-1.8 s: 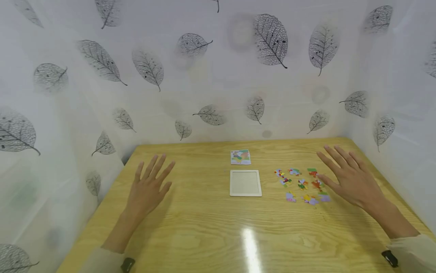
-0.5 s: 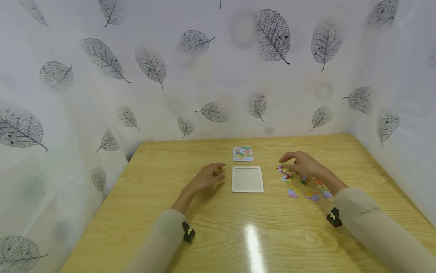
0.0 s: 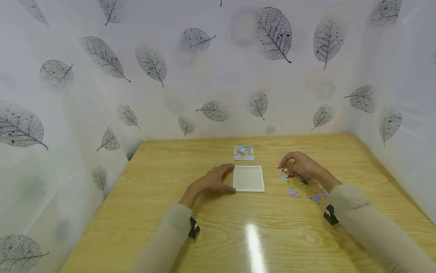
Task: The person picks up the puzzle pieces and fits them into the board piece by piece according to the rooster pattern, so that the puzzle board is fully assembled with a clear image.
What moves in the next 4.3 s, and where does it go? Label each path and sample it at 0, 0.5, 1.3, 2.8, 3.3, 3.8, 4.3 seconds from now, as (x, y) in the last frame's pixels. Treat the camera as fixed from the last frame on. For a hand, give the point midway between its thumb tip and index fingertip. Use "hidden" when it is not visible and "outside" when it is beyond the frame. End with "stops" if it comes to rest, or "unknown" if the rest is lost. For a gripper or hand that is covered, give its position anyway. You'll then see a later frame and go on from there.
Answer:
purple, red and yellow corner puzzle piece: (282, 169) (283, 169) (271, 170) (242, 174) stops
right hand: (286, 168) (285, 170) (272, 170) (246, 173) (242, 172) (245, 167) (275, 156)

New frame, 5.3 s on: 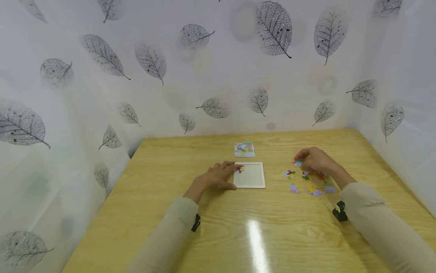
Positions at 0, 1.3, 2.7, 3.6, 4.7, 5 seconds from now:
lavender and teal edge puzzle piece: (298, 164) (276, 161) (247, 167) stops
right hand: (299, 164) (275, 161) (249, 169) (245, 169) (299, 158) (312, 157)

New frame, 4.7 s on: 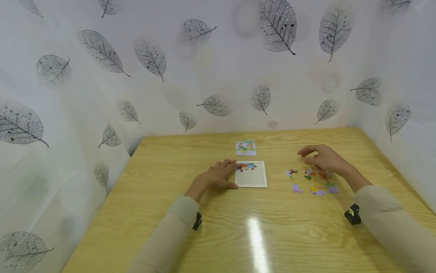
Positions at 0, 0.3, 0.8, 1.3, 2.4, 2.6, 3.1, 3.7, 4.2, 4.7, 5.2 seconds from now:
green and orange corner puzzle piece: (319, 162) (319, 162) (320, 163) (320, 162) (285, 163) (278, 163) (265, 165) (261, 166) stops
right hand: (301, 157) (315, 156) (320, 162) (319, 162) (286, 162) (278, 163) (264, 166) (260, 167) (258, 168) (258, 168) (261, 166)

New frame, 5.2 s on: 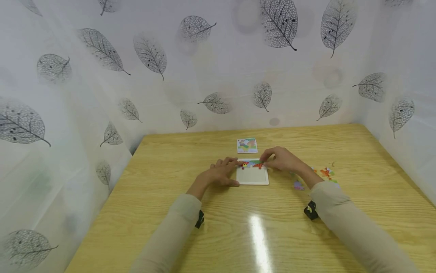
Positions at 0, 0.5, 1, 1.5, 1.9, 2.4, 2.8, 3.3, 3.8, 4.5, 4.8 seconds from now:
lavender, maroon and green edge puzzle piece: (292, 170) (292, 170) (292, 170) (292, 171) (293, 171) (293, 171) (290, 170) (276, 169) (259, 169) (246, 172) (244, 172)
right hand: (263, 164) (277, 163) (289, 169) (295, 172) (296, 173) (295, 173) (291, 172) (278, 169) (260, 170) (247, 172) (245, 173)

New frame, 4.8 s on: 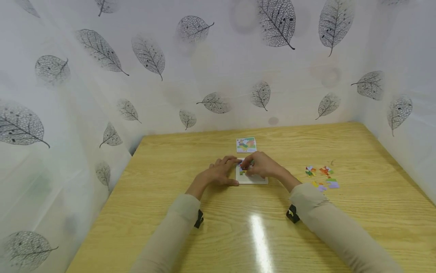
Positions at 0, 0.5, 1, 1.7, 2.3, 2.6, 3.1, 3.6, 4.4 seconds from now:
right hand: (244, 172) (243, 171) (243, 171) (245, 170) (275, 162) (292, 161) (307, 165) (307, 170) (306, 171)

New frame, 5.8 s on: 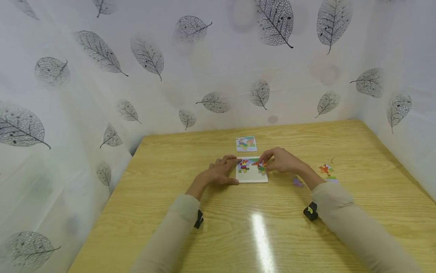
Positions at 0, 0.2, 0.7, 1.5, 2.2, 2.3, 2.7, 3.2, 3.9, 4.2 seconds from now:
multicolored puzzle piece with green wing: (262, 167) (259, 168) (254, 169) stops
right hand: (262, 167) (259, 168) (254, 170) (252, 170) (251, 171) (251, 170) (257, 165) (279, 162) (313, 161) (323, 164)

